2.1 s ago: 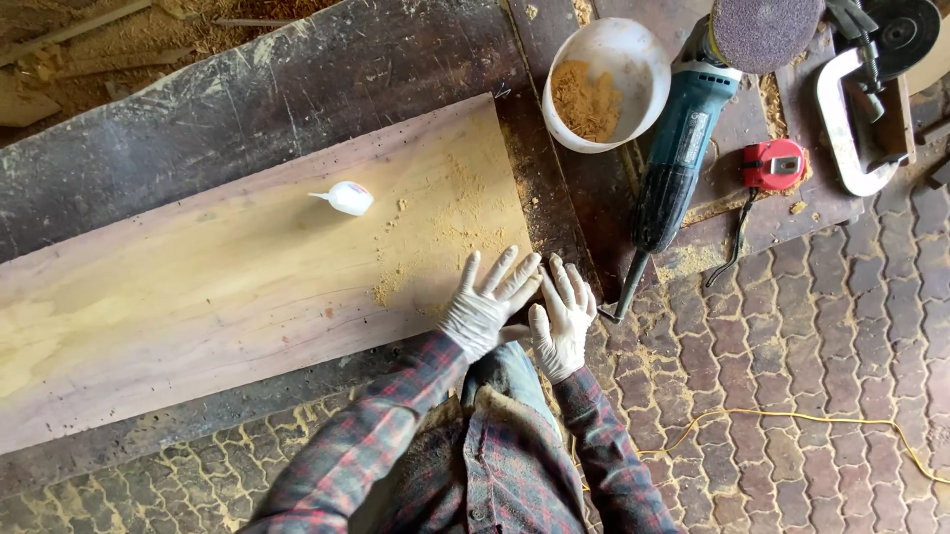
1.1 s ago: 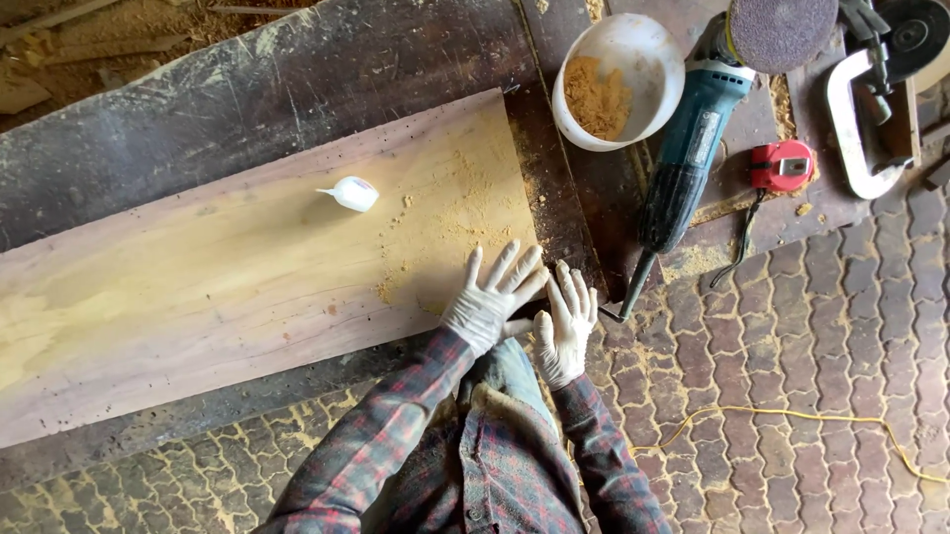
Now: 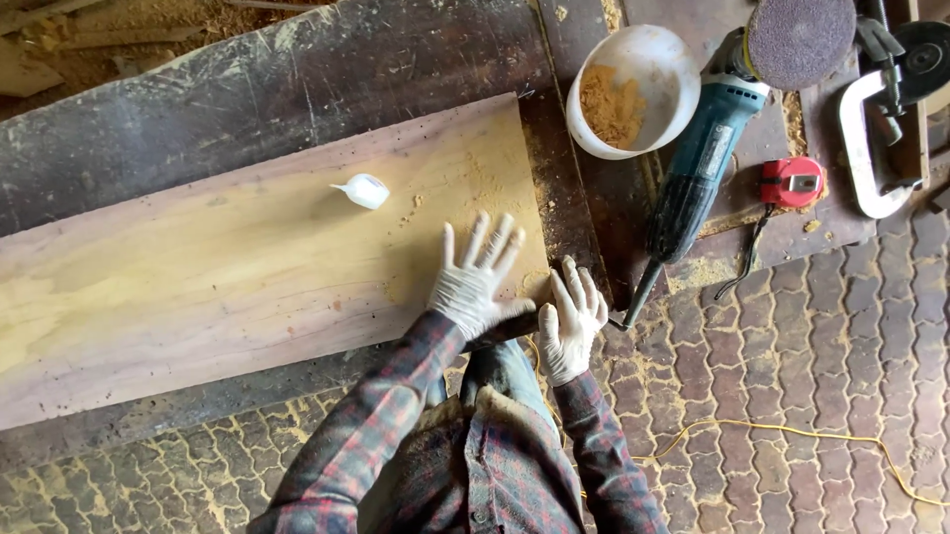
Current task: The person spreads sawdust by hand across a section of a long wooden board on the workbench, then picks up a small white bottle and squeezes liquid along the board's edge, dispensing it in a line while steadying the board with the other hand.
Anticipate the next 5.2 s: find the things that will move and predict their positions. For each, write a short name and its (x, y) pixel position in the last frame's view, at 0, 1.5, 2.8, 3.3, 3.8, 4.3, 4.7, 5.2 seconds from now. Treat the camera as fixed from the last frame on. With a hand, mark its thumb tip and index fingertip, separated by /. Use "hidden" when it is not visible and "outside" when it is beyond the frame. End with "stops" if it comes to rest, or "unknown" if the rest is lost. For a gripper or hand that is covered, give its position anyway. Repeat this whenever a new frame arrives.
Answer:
left hand: (534, 309)/(519, 229) (457, 335)/(420, 254) (441, 337)/(424, 264) (439, 344)/(429, 271) (435, 343)/(424, 269) (433, 344)/(429, 273) (445, 338)/(425, 266) (444, 343)/(423, 270)
right hand: (548, 303)/(557, 271) (491, 325)/(510, 273) (502, 323)/(539, 279) (482, 320)/(508, 286) (458, 293)/(483, 233) (466, 344)/(484, 279) (476, 356)/(494, 291) (522, 322)/(556, 272)

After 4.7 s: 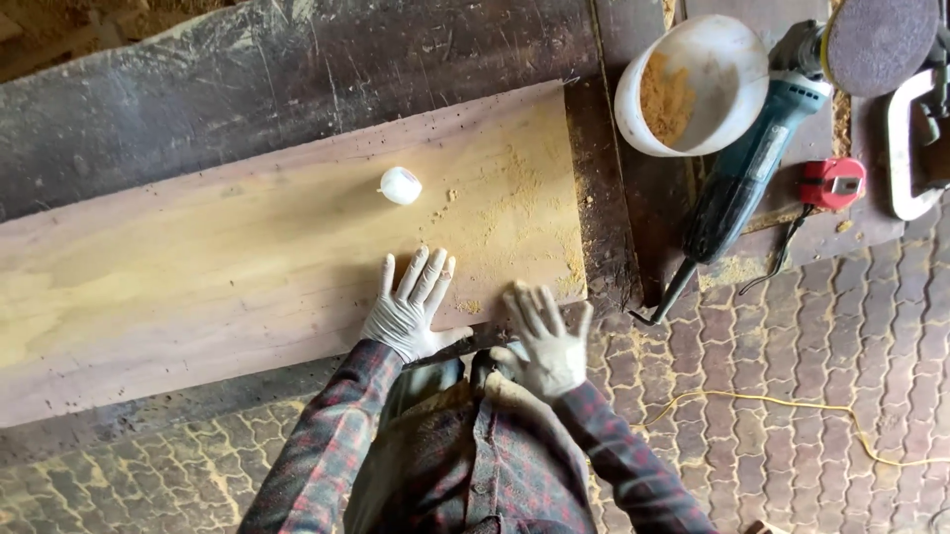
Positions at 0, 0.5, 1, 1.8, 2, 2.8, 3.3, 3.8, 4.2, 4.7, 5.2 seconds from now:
left hand: (465, 333)/(449, 261) (464, 339)/(448, 265) (466, 333)/(451, 260) (449, 343)/(446, 273) (454, 344)/(443, 273) (457, 352)/(438, 273) (457, 341)/(435, 263) (457, 343)/(436, 262) (460, 342)/(438, 260) (461, 349)/(425, 255) (459, 350)/(425, 254)
right hand: (495, 353)/(517, 290) (546, 322)/(583, 274) (505, 339)/(532, 297) (486, 281)/(497, 218) (501, 261)/(537, 199) (462, 289)/(477, 211) (503, 289)/(512, 227) (489, 305)/(526, 234) (504, 320)/(532, 264) (437, 301)/(438, 235) (470, 317)/(482, 258)

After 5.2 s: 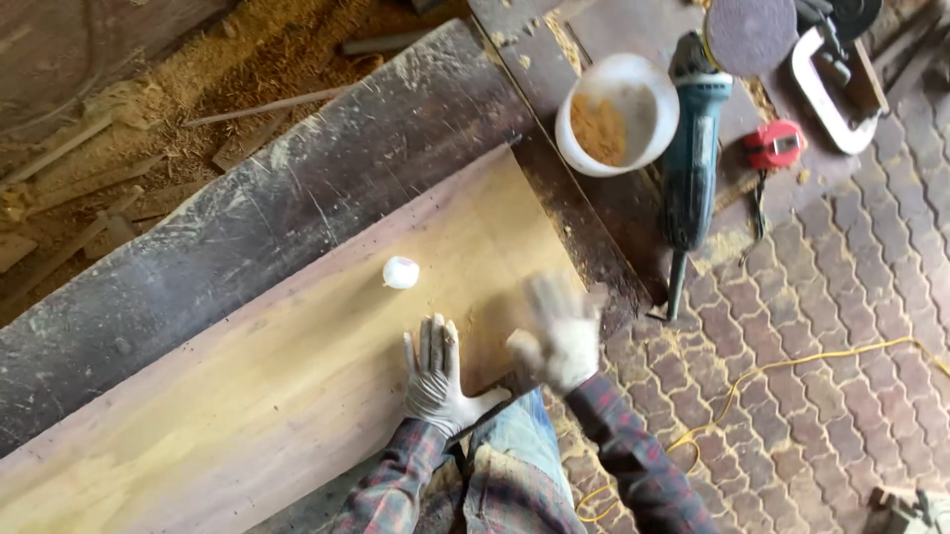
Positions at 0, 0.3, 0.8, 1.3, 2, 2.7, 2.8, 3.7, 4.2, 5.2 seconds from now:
small white glue bottle: (401, 271) (401, 271) (401, 271) (401, 271) (448, 306) (579, 230) (583, 221) (578, 206) stops
left hand: (506, 398)/(447, 322) (507, 403)/(450, 325) (436, 374)/(385, 326) (427, 349)/(337, 301) (475, 329)/(454, 305) (391, 290)/(340, 228) (389, 289)/(338, 229) (391, 286)/(342, 230) stops
right hand: (506, 365)/(498, 309) (527, 349)/(547, 294) (480, 377)/(527, 337) (470, 361)/(491, 302) (461, 334)/(456, 290) (583, 235)/(588, 212) (586, 226)/(594, 202) (592, 219)/(591, 188) (592, 214)/(592, 191) (610, 207)/(597, 190)

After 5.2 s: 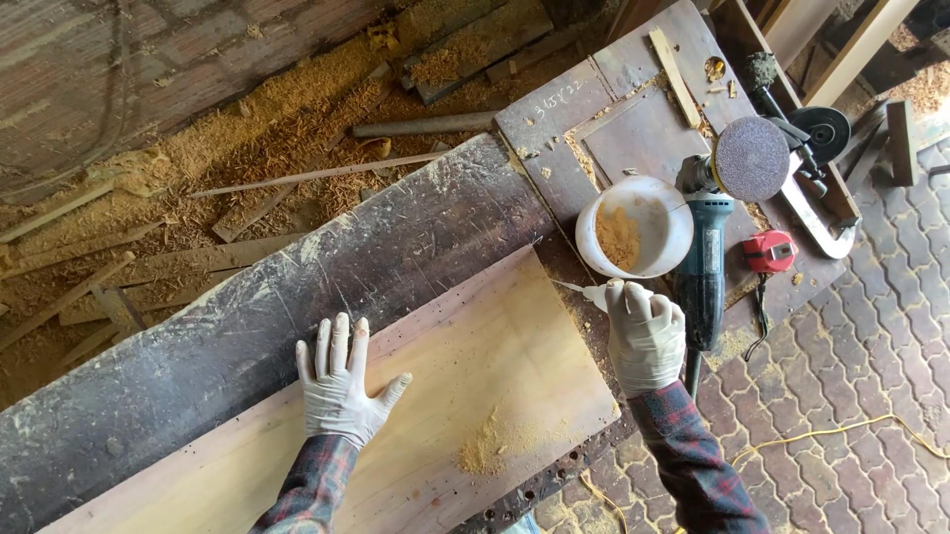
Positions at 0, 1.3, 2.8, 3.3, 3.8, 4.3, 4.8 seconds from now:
small white glue bottle: (601, 297) (602, 302) outside outside hidden hidden hidden
left hand: (408, 378)/(359, 321) (411, 381)/(356, 322) outside outside outside outside outside
right hand: (630, 303)/(619, 288) (629, 305)/(618, 291) outside outside outside/(560, 527) outside outside

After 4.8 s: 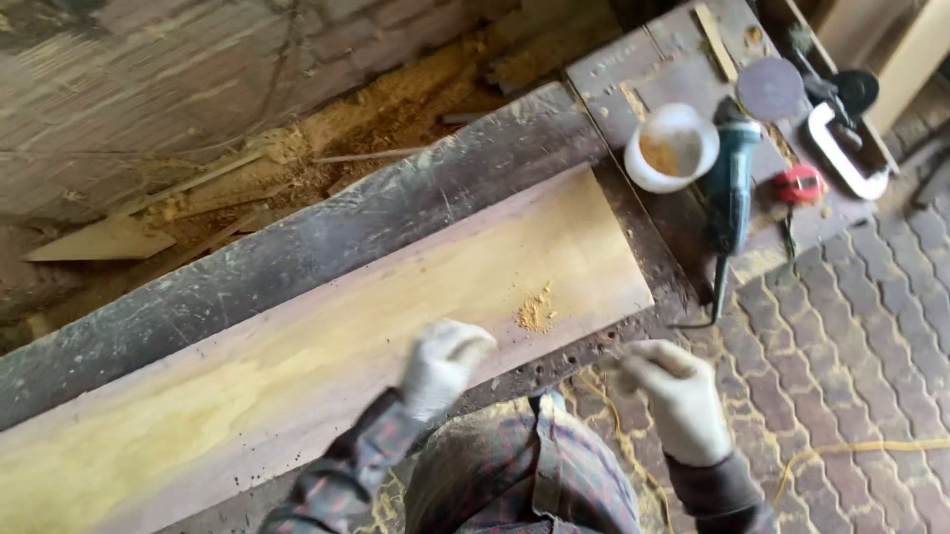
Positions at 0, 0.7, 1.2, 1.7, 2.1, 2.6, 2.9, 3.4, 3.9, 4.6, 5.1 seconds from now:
small white glue bottle: hidden hidden hidden hidden hidden hidden (544, 384) (550, 337) (618, 202) (607, 188) (611, 184)
left hand: (489, 348)/(489, 346) (521, 379)/(527, 379) (528, 353)/(525, 346) (560, 369)/(565, 359) (565, 371)/(569, 373) (545, 355)/(554, 360) (519, 336)/(532, 332) (505, 309)/(473, 258) (460, 285)/(427, 237) stops
right hand: (626, 367)/(618, 363) (555, 380)/(550, 368) (572, 344)/(563, 347) (539, 375)/(533, 352) (555, 371)/(551, 349) (540, 376)/(549, 349) (547, 375)/(535, 369) (551, 353)/(551, 334) (631, 214)/(627, 187) (631, 200)/(621, 172) (633, 195)/(624, 169)

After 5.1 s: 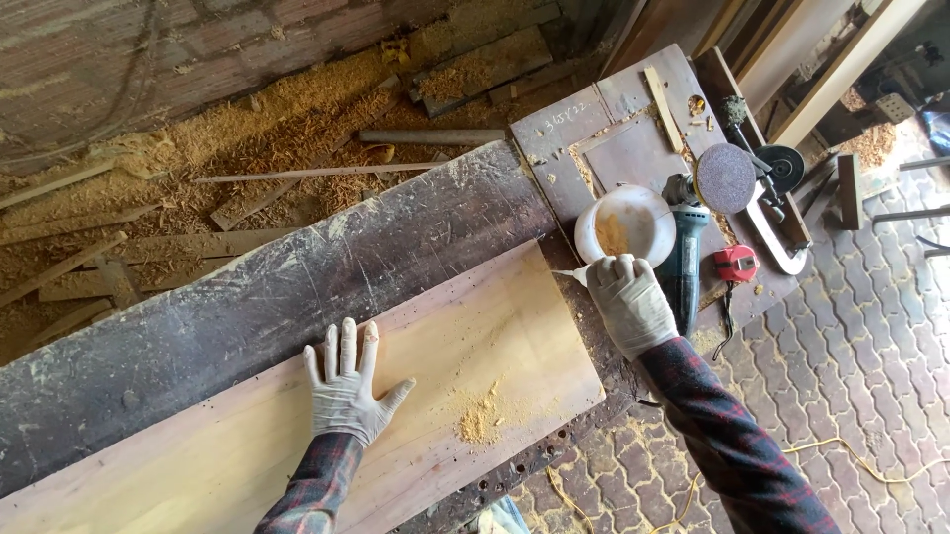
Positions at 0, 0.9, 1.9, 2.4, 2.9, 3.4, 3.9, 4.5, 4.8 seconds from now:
small white glue bottle: (585, 276) (535, 378) outside hidden hidden hidden hidden hidden outside
left hand: (412, 381)/(368, 323) (404, 380)/(371, 329) outside outside outside outside outside outside outside
right hand: (608, 291)/(600, 261) (530, 392)/(535, 367) outside outside outside outside/(488, 529) outside outside outside

